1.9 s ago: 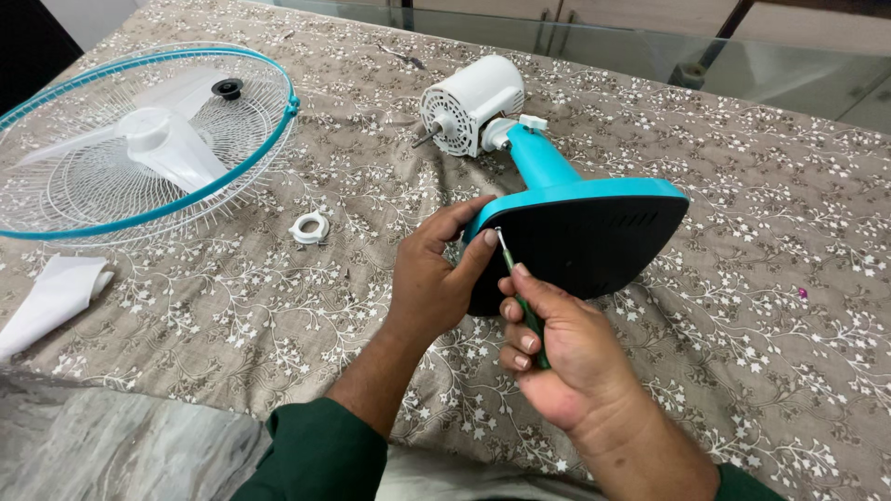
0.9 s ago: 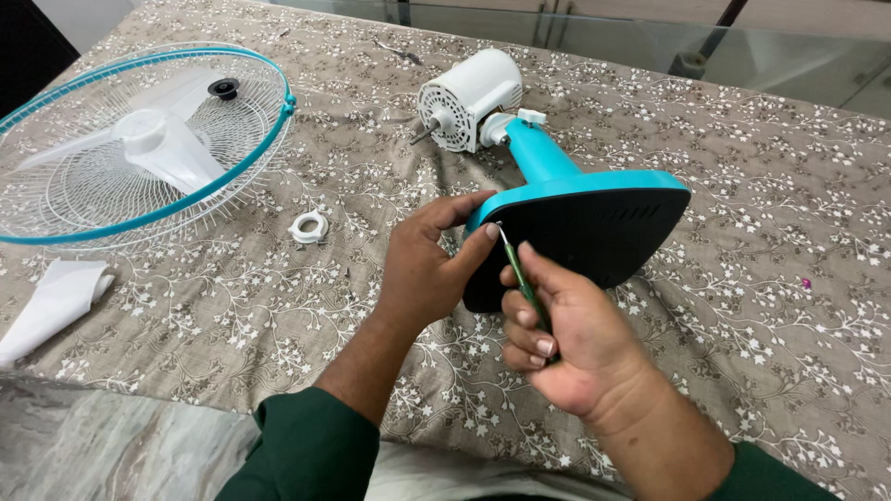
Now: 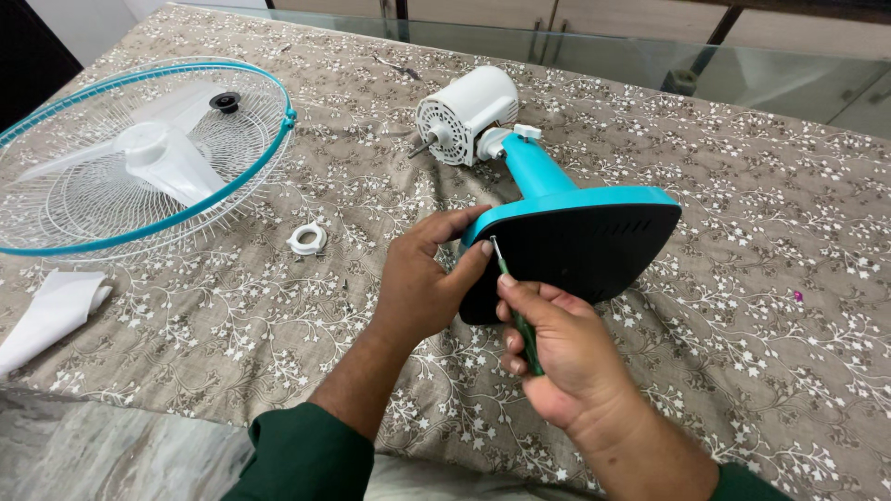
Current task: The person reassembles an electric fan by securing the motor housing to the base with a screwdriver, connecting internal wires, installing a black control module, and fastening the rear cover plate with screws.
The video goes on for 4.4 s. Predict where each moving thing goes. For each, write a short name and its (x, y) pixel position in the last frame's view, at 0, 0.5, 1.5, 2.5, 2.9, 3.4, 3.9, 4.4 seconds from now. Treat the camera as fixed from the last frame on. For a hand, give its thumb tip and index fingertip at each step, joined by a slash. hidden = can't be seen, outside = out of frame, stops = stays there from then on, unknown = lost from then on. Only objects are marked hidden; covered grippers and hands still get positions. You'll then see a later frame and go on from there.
green-handled screwdriver: (517, 306) (511, 298) (457, 372) (662, 290) (725, 218) (722, 198) (712, 208) (699, 260)
small silver screw: hidden hidden hidden (617, 274) (680, 212) (675, 212) stops
left hand: (487, 249)/(486, 209) (470, 258)/(474, 206) (346, 282)/(338, 282) (474, 301)/(437, 270) (549, 243)/(516, 162) (545, 237)/(541, 191) (539, 240)/(535, 193) (535, 244)/(532, 197)
right hand: (511, 281)/(511, 297) (516, 271)/(500, 301) (447, 382)/(471, 374) (617, 289)/(622, 284) (680, 222)/(688, 220) (670, 213)/(681, 213) (667, 217)/(685, 205) (697, 264)/(701, 252)

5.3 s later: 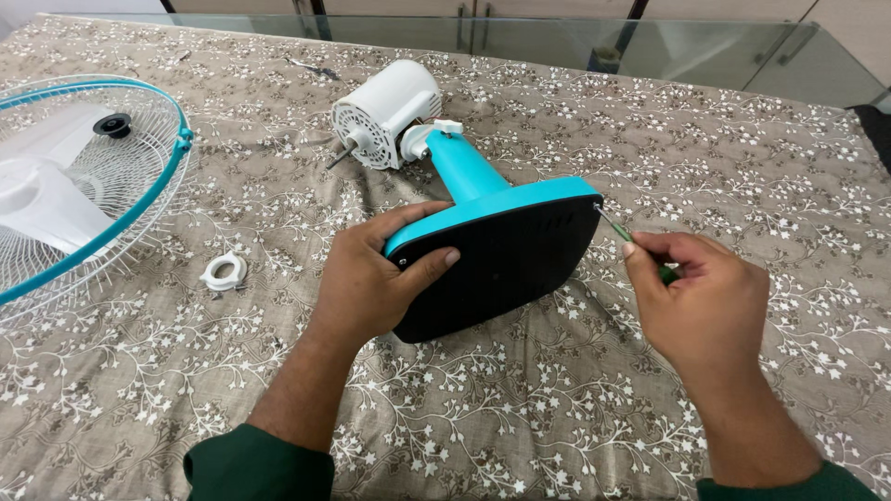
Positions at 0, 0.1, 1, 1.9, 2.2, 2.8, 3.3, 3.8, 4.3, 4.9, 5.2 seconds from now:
green-handled screwdriver: (636, 246) (639, 241) (631, 254) (636, 234) (633, 233) (624, 240) (631, 234) (637, 241) (552, 301) (341, 393) (293, 354)
left hand: (457, 261)/(446, 210) (457, 260)/(448, 210) (449, 272)/(430, 209) (439, 329)/(421, 239) (439, 330)/(425, 241) (440, 328)/(424, 237) (439, 327)/(425, 237) (439, 331)/(428, 243) (408, 345)/(392, 266) (209, 337)/(205, 326) (191, 315)/(184, 304)
right hand: (632, 246)/(637, 232) (636, 243)/(642, 231) (615, 251)/(631, 254) (628, 244)/(639, 241) (637, 236)/(630, 245) (632, 235)/(624, 250) (629, 242)/(638, 244) (640, 227)/(628, 246) (535, 303)/(532, 325) (328, 418)/(347, 403) (294, 368)/(294, 352)

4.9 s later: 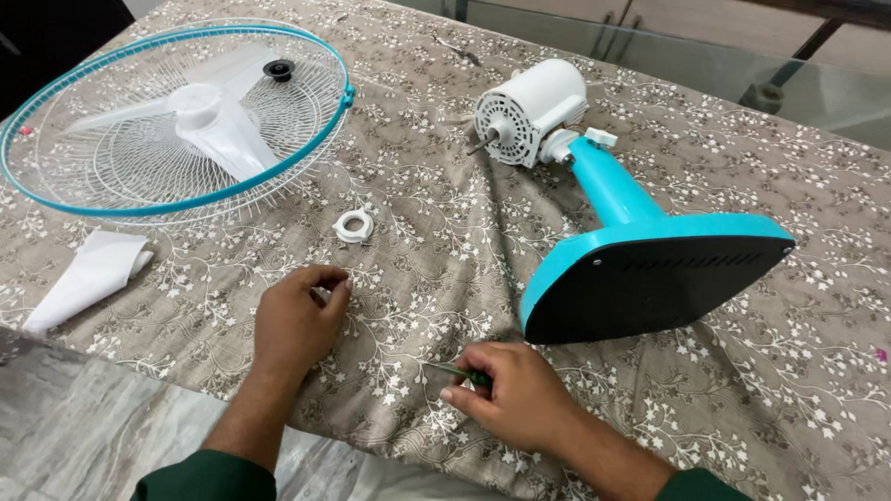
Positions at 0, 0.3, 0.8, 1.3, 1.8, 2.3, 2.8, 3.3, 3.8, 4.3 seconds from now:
green-handled screwdriver: (462, 373) (426, 324) (419, 315) (422, 318) (483, 371) (651, 432) (846, 396) (638, 414) (594, 400) (573, 360)
small silver screw: hidden (341, 245) (371, 256) (402, 267) (433, 278) (606, 419) (602, 411) (598, 404) (563, 390) (547, 349)
left hand: (350, 286)/(346, 274) (335, 261)/(329, 249) (352, 241)/(348, 238) (361, 239)/(361, 235) (429, 286)/(431, 289) (609, 401)/(612, 412) (594, 388)/(588, 383) (598, 401)/(579, 369) (555, 381)/(527, 344) (542, 353)/(541, 309)
right hand: (448, 393)/(464, 383) (426, 337)/(426, 321) (420, 325)/(421, 312) (423, 325)/(424, 316) (454, 369)/(468, 343) (606, 426)/(614, 419) (810, 398)/(822, 396) (615, 408)/(606, 392) (570, 401)/(571, 391) (552, 357)/(558, 347)

